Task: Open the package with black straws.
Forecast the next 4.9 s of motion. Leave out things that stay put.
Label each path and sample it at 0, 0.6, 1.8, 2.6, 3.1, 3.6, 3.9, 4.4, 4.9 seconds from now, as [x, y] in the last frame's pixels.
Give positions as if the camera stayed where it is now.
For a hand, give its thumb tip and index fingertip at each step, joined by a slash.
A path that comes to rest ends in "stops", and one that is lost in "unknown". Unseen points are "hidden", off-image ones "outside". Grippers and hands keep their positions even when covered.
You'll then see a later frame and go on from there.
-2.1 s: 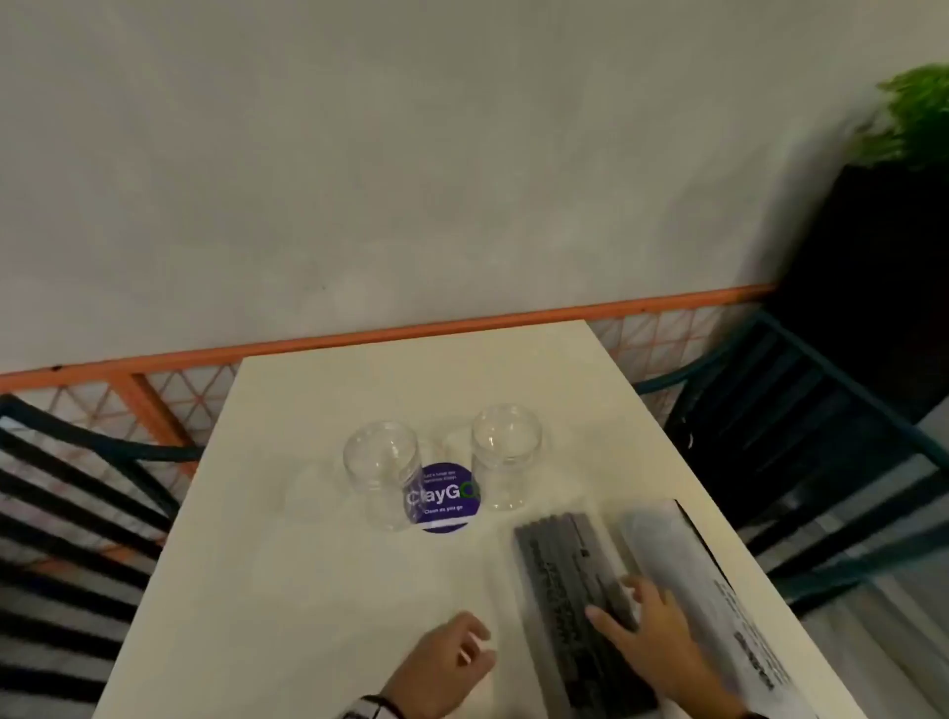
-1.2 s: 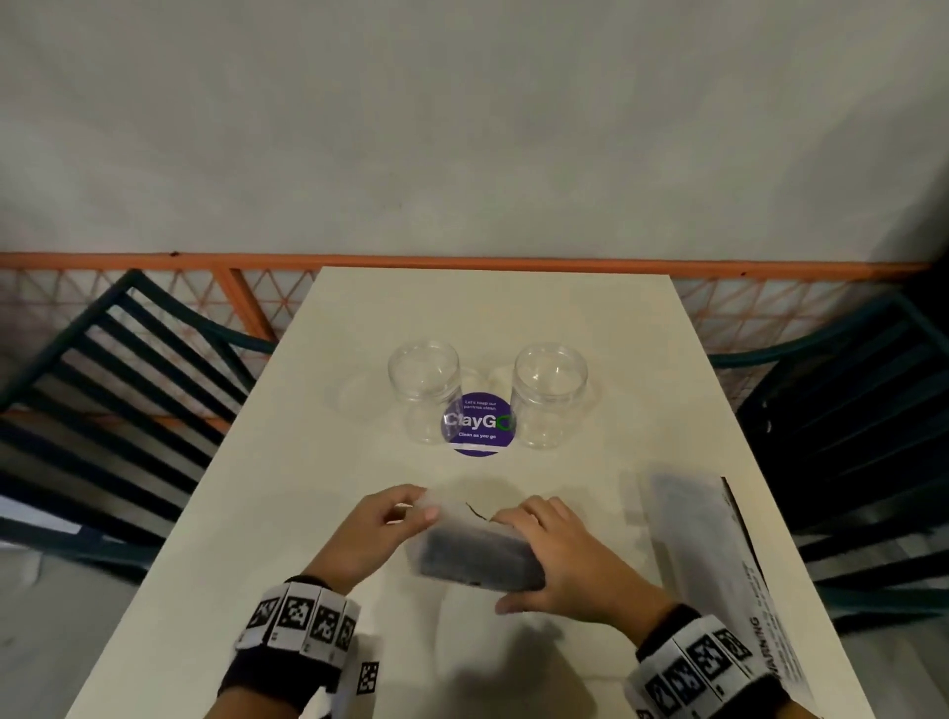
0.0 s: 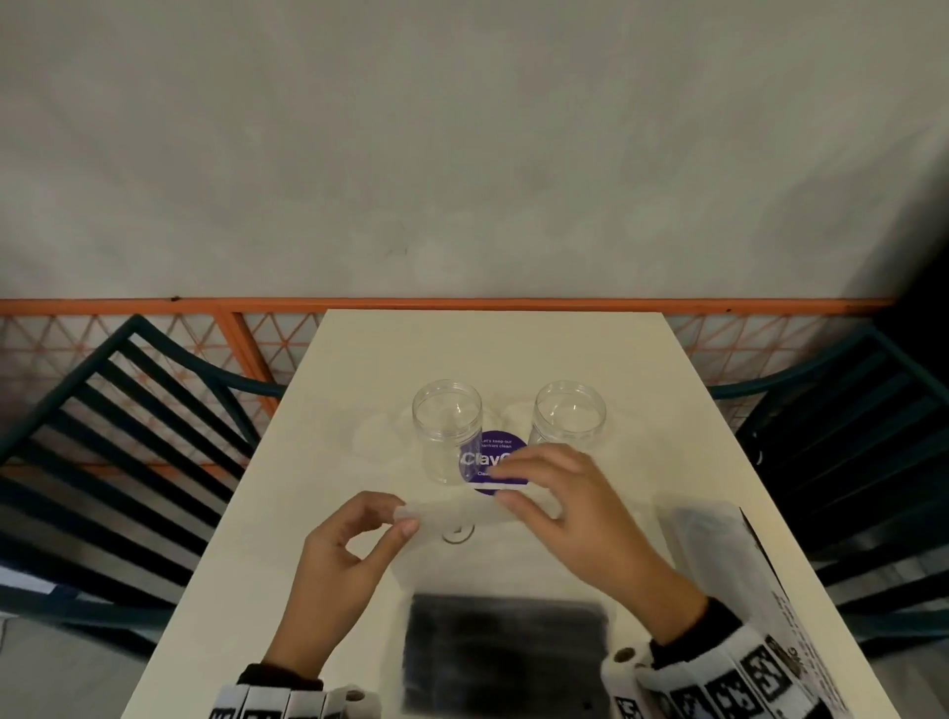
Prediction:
translucent plastic bag with printed logo: [501, 605] [494, 625] [467, 603] [460, 579] [474, 546] [475, 557] [471, 561] [486, 545] [485, 551]
bundle of black straws: [504, 655] [490, 669] [474, 637] [463, 640] [474, 601] [478, 594] [472, 618] [482, 587] [489, 558]
left hand: [421, 520]/[409, 520] [395, 526]/[406, 525] [492, 529]/[489, 533] [453, 478]/[455, 472] [432, 497]/[425, 415] [379, 478]/[393, 491] [395, 510]/[419, 491] [399, 510]/[385, 505] [403, 511]/[394, 527]
right hand: [495, 496]/[484, 470] [431, 518]/[432, 517] [572, 517]/[571, 517] [546, 481]/[545, 486] [548, 474]/[559, 471] [560, 473]/[552, 457] [555, 492]/[538, 491] [556, 485]/[519, 477] [569, 508]/[580, 454]

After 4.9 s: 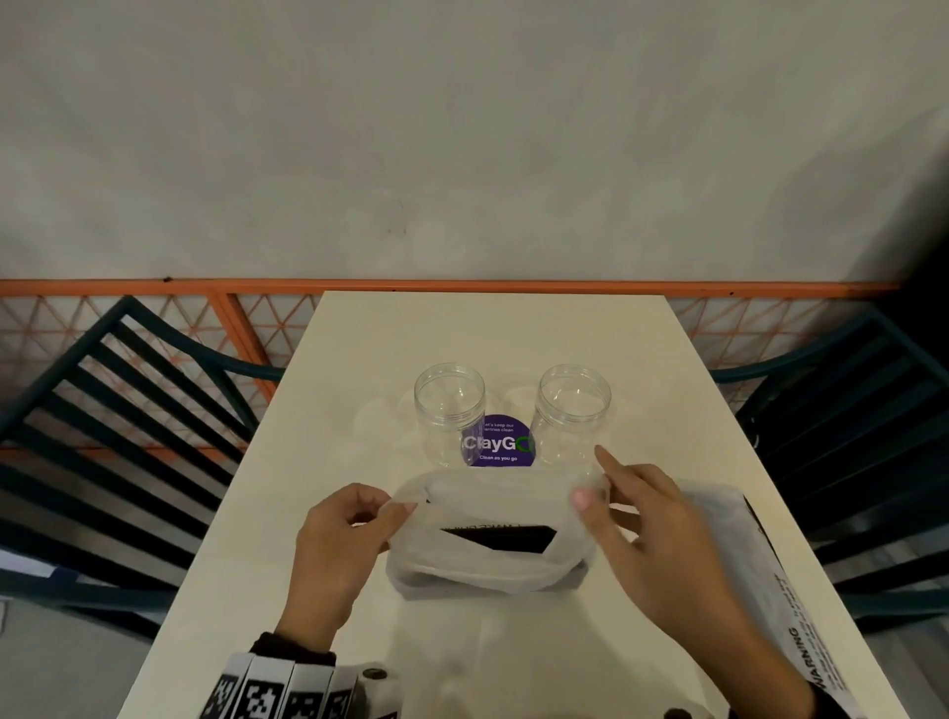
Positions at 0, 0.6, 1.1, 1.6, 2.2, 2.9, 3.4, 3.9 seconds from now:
translucent plastic bag with printed logo: [492, 537] [483, 549] [489, 553] [495, 548] [498, 556] [490, 562] [486, 580] [485, 586]
bundle of black straws: [497, 544] [477, 600] [492, 593] [496, 545] [495, 575] [490, 587] [485, 608] [486, 603]
left hand: [408, 497]/[399, 513] [399, 494]/[429, 488] [398, 536]/[395, 520] [422, 537]/[439, 559] [414, 575]/[427, 562] [394, 544]/[383, 546] [387, 525]/[416, 542] [427, 562]/[427, 564]
right hand: [579, 494]/[589, 439] [582, 493]/[556, 479] [565, 503]/[544, 497] [558, 492]/[565, 479] [602, 540]/[583, 515] [595, 523]/[598, 519] [579, 527]/[606, 531] [563, 566]/[568, 553]

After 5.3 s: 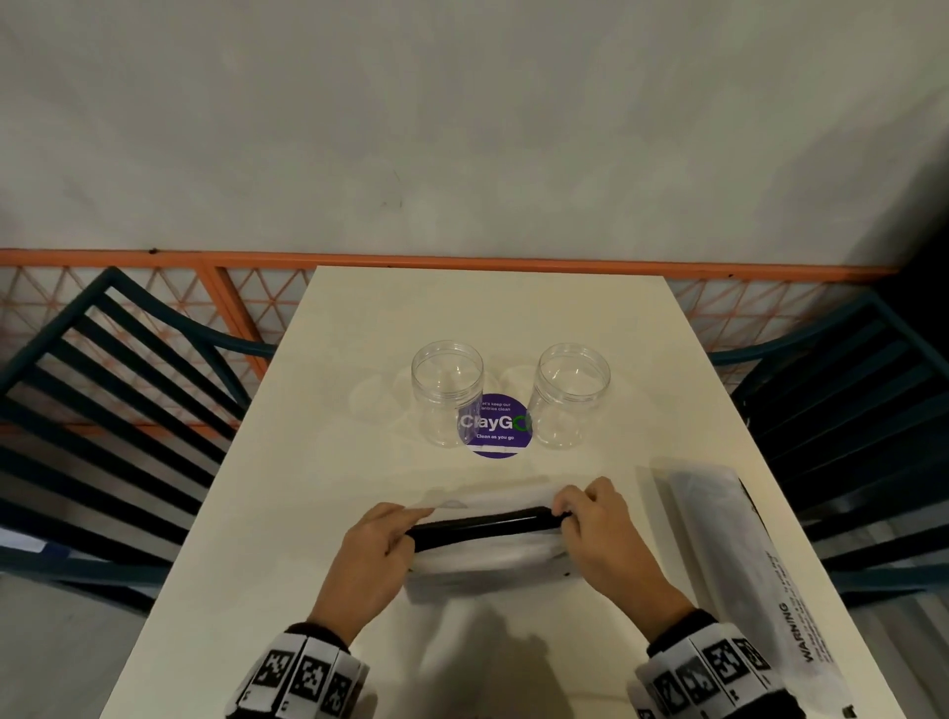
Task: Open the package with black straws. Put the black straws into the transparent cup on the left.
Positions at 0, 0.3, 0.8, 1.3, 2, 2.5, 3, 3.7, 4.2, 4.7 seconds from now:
translucent plastic bag with printed logo: [486, 560] [463, 558] [466, 526] [488, 522] [486, 540] [495, 523] [488, 518] [463, 547] [489, 555] [509, 530]
bundle of black straws: [486, 534] [473, 525] [481, 511] [492, 528] [516, 525] [528, 503] [531, 497] [503, 504] [509, 496] [509, 468]
left hand: [402, 535]/[436, 506] [411, 526]/[449, 493] [414, 506]/[407, 435] [399, 505]/[402, 504] [427, 495]/[422, 503] [458, 496]/[444, 495] [459, 499]/[465, 465] [436, 488]/[456, 466] [466, 532]/[440, 491] [469, 527]/[463, 515]
right hand: [567, 513]/[555, 518] [454, 529]/[433, 513] [460, 498]/[461, 476] [500, 491]/[491, 469] [496, 525]/[509, 465] [499, 494]/[509, 450] [501, 511]/[513, 441] [495, 583]/[508, 467] [505, 568]/[516, 508] [538, 534]/[566, 498]

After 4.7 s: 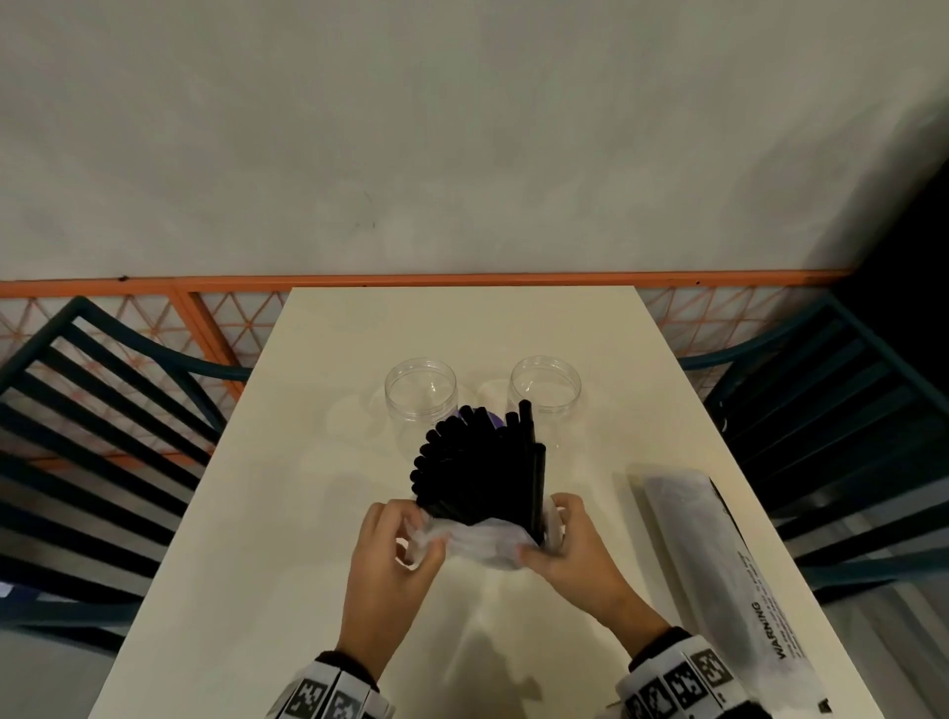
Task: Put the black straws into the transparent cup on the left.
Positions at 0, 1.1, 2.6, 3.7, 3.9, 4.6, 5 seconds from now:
translucent plastic bag with printed logo: [482, 544] [520, 544] [514, 550] [513, 280] [498, 288] [449, 288] [430, 307]
bundle of black straws: [480, 482] [459, 466] [476, 480] [472, 323] [463, 342] [441, 358] [431, 385]
left hand: [441, 544]/[433, 532] [523, 545]/[508, 528] [509, 447]/[508, 405] [465, 394]/[401, 324] [465, 396]/[396, 350] [450, 387]/[394, 362] [423, 368]/[398, 322]
right hand: [513, 547]/[539, 509] [516, 537]/[511, 491] [520, 529]/[510, 506] [498, 296]/[486, 290] [483, 325]/[466, 306] [440, 355]/[420, 342] [462, 355]/[402, 323]

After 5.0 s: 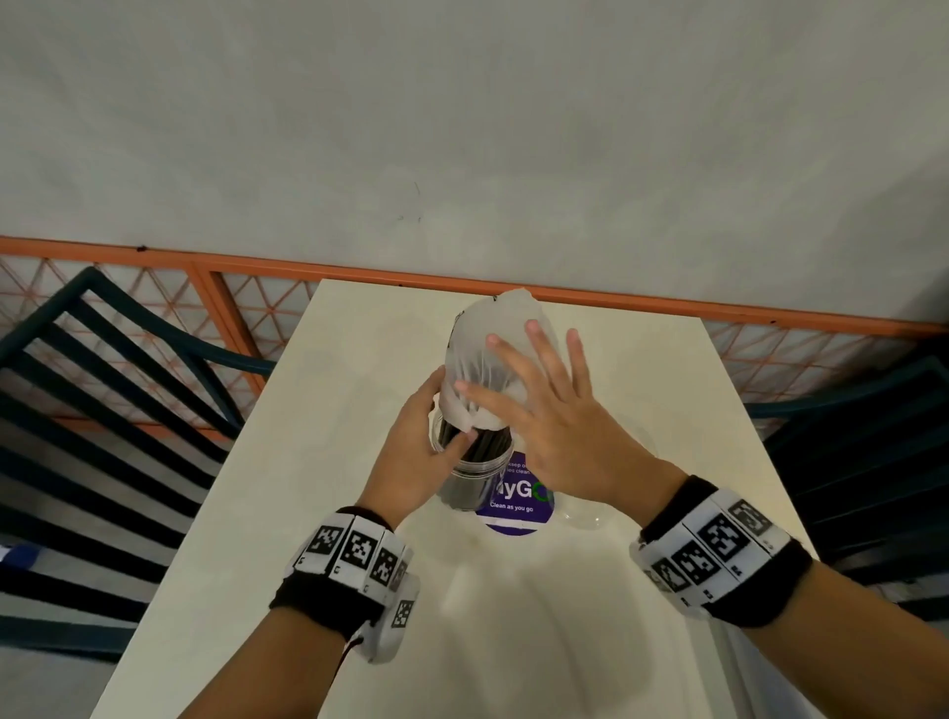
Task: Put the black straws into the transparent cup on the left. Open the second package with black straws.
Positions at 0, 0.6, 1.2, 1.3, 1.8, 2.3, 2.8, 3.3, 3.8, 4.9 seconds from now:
translucent plastic bag with printed logo: [497, 359] [622, 266] hidden hidden outside hidden hidden hidden outside outside
frosted zip bag of black straws: [764, 674] [764, 674] [764, 674] [764, 674] [764, 674] [764, 674] [764, 674] [764, 674] [764, 674] [742, 709]
left hand: [477, 427]/[450, 364] [446, 392]/[444, 352] [480, 637]/[487, 584] [490, 683]/[487, 626] [370, 698]/[345, 682] outside/[378, 694] [250, 691]/[269, 680] [223, 715]/outside outside/[329, 657] [599, 691]/[630, 700]
right hand: [528, 420]/[462, 378] [643, 291]/[647, 262] [690, 634]/[632, 590] [648, 650]/[613, 630] [620, 662]/[635, 665] outside [479, 712]/[495, 711] outside outside/[398, 714] [714, 717]/[742, 656]

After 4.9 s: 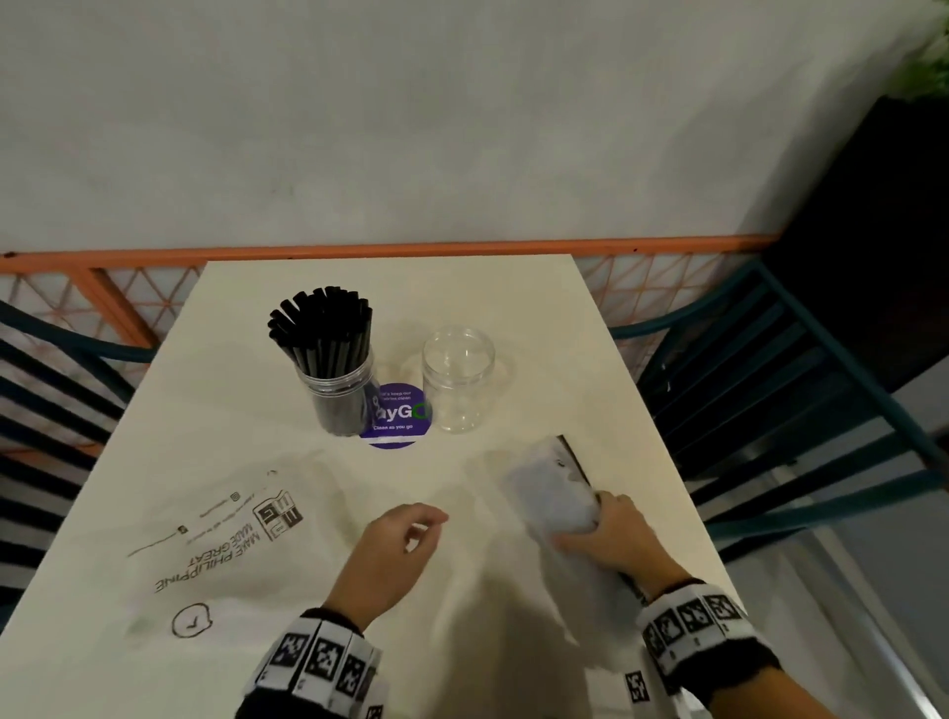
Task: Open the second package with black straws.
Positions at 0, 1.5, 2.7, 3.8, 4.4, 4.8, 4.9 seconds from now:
frosted zip bag of black straws: [581, 541] [512, 483] [533, 466] [538, 465] [527, 434] [501, 433] [495, 438]
left hand: [436, 529]/[452, 525] [363, 329]/[368, 329] [469, 351]/[468, 359] [480, 383]/[497, 347] [446, 373]/[459, 338] [444, 393]/[428, 342] [431, 389]/[405, 347]
right hand: [541, 539]/[583, 504] [685, 373]/[669, 360] [694, 369]/[688, 370] [631, 387]/[660, 390] [623, 374]/[609, 359] [593, 392]/[600, 382] [607, 385]/[609, 381]

